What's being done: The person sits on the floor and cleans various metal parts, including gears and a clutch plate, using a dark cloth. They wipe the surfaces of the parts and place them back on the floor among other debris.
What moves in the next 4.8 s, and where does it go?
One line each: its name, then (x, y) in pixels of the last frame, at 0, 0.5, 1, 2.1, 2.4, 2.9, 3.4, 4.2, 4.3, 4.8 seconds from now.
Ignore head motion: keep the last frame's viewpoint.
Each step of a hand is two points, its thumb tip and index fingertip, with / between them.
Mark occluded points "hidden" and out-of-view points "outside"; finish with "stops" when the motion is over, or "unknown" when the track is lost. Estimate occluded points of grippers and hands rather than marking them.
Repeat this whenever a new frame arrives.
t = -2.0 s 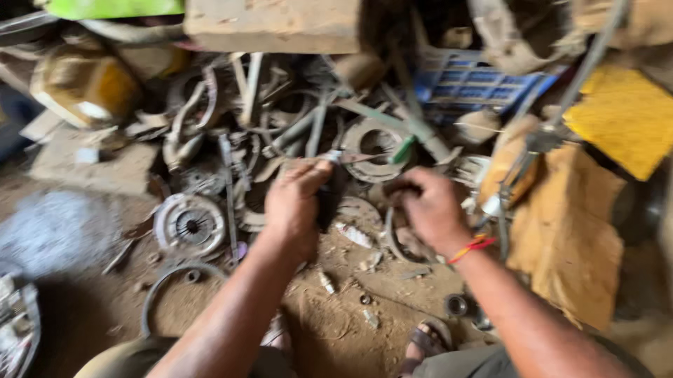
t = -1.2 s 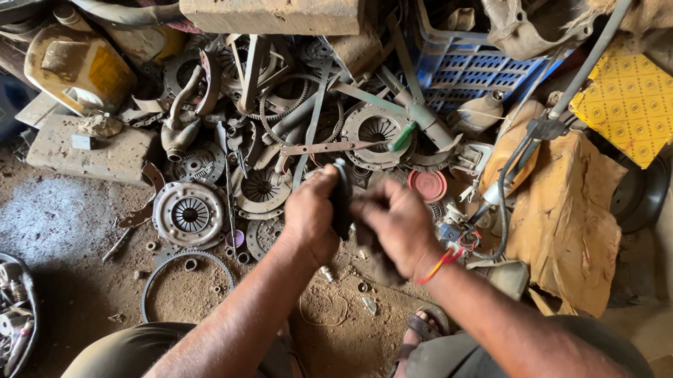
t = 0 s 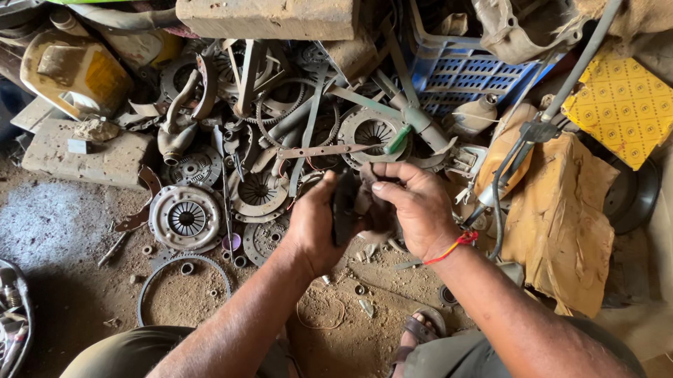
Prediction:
dark brown cloth: (373, 210) (346, 259) (347, 267) (321, 154) (293, 135) (292, 140) (294, 142) (279, 143) (281, 150) (337, 208)
small dark curved metal part: (343, 208) (340, 217) (316, 192) (401, 171) (452, 297) hidden hidden (457, 309) stops
curved brake shoe with lever: (349, 197) (349, 197) (349, 197) (349, 197) (349, 197) (349, 197) (347, 185) (343, 149) (343, 154) (325, 155)
left hand: (324, 176)/(358, 178) (330, 179)/(367, 186) (290, 162)/(313, 155) (296, 156)/(302, 139) (262, 126)/(253, 92) (260, 129)/(265, 110) (268, 121)/(274, 109) (253, 123)/(256, 105) (262, 127)/(261, 111) (370, 209)/(339, 184)
right hand: (379, 187)/(372, 172) (360, 198)/(350, 194) (339, 235)/(331, 233) (407, 185)/(423, 198) (442, 275)/(439, 263) (369, 211)/(374, 197) (362, 211)/(377, 203) (375, 168)/(386, 150) (383, 170)/(393, 154) (385, 153)/(384, 140)

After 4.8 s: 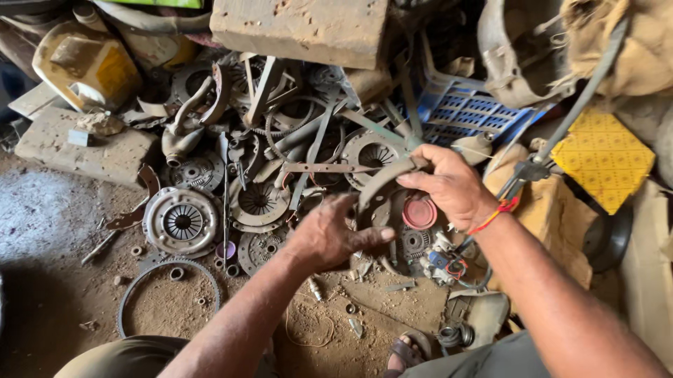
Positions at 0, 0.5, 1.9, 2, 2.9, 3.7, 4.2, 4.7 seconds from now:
dark brown cloth: (352, 226) (345, 234) (334, 276) (349, 269) (358, 215) (366, 207) (355, 257) (339, 260)
curved brake shoe with lever: (384, 181) (323, 166) (323, 165) (327, 171) (368, 186) (365, 192) (375, 185) (345, 184)
left hand: (387, 230)/(354, 203) (327, 184)/(339, 194) (309, 180)/(312, 192) (310, 181)/(312, 198) (341, 186)/(346, 207) (335, 186)/(342, 201) (334, 181)/(352, 195) (312, 181)/(321, 183)
right hand: (402, 179)/(401, 167) (354, 228)/(355, 210) (360, 246)/(350, 248) (397, 208)/(386, 204) (351, 220)/(354, 197) (365, 207)/(366, 178) (364, 208)/(356, 194) (344, 250)/(341, 235)

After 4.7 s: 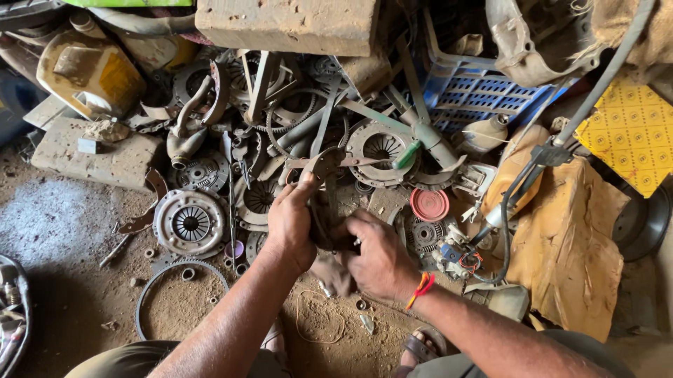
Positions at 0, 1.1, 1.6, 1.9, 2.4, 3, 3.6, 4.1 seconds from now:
dark brown cloth: (334, 262) (351, 186) (394, 219) (418, 216) (389, 213) (382, 249) (404, 207) (371, 193)
curved brake shoe with lever: (321, 189) (330, 204) (375, 222) (386, 219) (358, 219) (360, 183) (343, 208) (364, 224)
left hand: (305, 180)/(315, 180) (316, 178)/(345, 188) (402, 251)/(369, 221) (396, 254)/(378, 211) (367, 233)/(367, 207) (351, 190)/(307, 151) (325, 188)/(348, 205) (347, 199)/(368, 220)
right hand: (340, 252)/(336, 236) (330, 255)/(331, 200) (393, 179)/(379, 189) (413, 176)/(407, 184) (369, 208)/(370, 205) (394, 183)/(378, 185) (436, 154)/(418, 168) (373, 181)/(365, 171)

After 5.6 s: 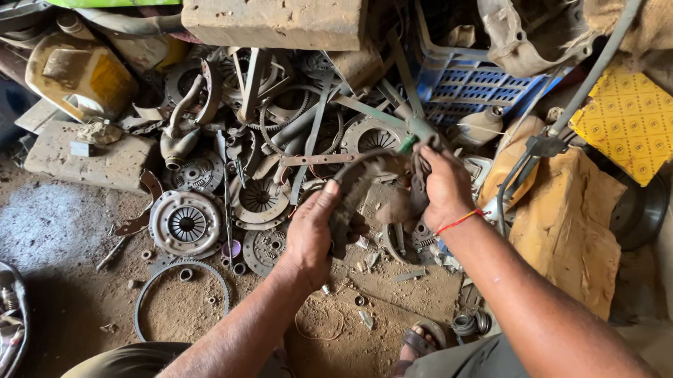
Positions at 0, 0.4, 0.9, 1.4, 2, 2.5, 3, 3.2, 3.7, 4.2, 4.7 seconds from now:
dark brown cloth: (410, 194) (368, 233) (382, 230) (401, 184) (347, 234) (353, 213) (380, 204) (334, 209) (377, 196) (348, 193) (337, 215)
curved brake shoe with lever: (349, 189) (343, 192) (277, 171) (319, 187) (333, 190) (334, 188) (298, 187) (312, 185) (277, 185) (276, 179) (291, 185)
left hand: (328, 185)/(347, 191) (337, 197)/(331, 201) (260, 167)/(281, 181) (301, 183)/(314, 194) (324, 196)/(336, 207) (314, 180)/(328, 189) (276, 165)/(291, 175) (294, 166)/(297, 181) (252, 160)/(268, 176) (256, 165)/(274, 182) (264, 166)/(289, 179)
right hand: (422, 147)/(413, 146) (352, 187)/(347, 191) (369, 179)/(366, 193) (409, 156)/(398, 147) (351, 219)/(342, 201) (356, 212)/(342, 196) (395, 200)/(380, 208) (359, 223)/(350, 224) (390, 193)/(376, 195) (368, 193)/(358, 193) (329, 225)/(331, 202)

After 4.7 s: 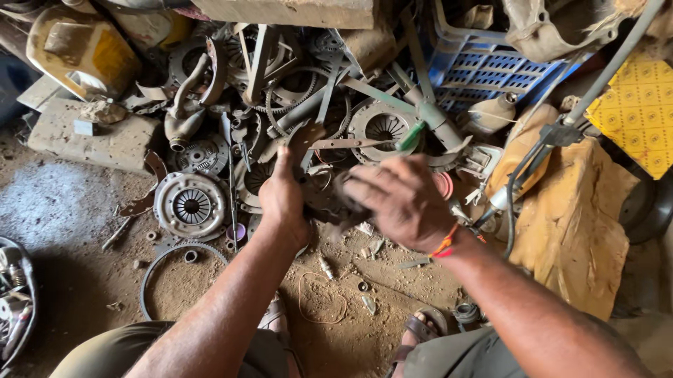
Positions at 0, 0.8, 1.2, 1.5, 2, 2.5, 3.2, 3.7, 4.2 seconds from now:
dark brown cloth: (350, 200) (345, 229) (353, 245) (351, 218) (358, 190) (350, 245) (397, 144) (402, 198) (389, 190)
curved brake shoe with lever: (303, 168) (311, 152) (338, 168) (330, 156) (346, 185) (328, 169) (357, 192) (365, 192) (352, 185)
left hand: (276, 147)/(300, 162) (288, 143)/(318, 161) (362, 182)/(340, 174) (338, 167)/(332, 171) (338, 164)/(370, 193) (314, 163)/(343, 176) (368, 188)/(364, 196) (378, 215)/(352, 177) (361, 210)/(335, 185)
right hand: (342, 209)/(345, 186) (351, 198)/(349, 200) (344, 224)/(352, 215) (350, 221)/(359, 225) (378, 188)/(362, 163) (379, 219)/(357, 210) (398, 146)/(387, 132) (407, 140)/(398, 141) (389, 179)/(381, 175)

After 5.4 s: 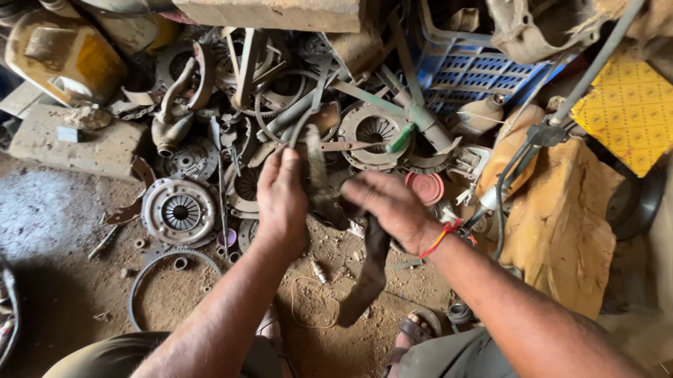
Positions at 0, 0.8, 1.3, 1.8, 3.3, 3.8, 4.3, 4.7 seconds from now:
dark brown cloth: (368, 262) (350, 223) (363, 201) (359, 195) (354, 197) (371, 191) (403, 194) (402, 207)
curved brake shoe with lever: (310, 158) (328, 182) (328, 208) (346, 206) (345, 213) (352, 207) (347, 203) (352, 219)
left hand: (286, 155)/(295, 147) (352, 187)/(319, 167) (327, 175)/(345, 188) (349, 210)/(342, 203) (344, 221)/(330, 204) (350, 214)/(338, 205) (344, 221)/(351, 222) (343, 195)/(360, 224)
right hand: (348, 187)/(339, 197) (344, 228)/(354, 226) (372, 179)/(363, 155) (351, 181)/(343, 157) (343, 191)/(343, 176) (369, 158)/(365, 146) (428, 131)/(414, 136) (417, 165)/(399, 166)

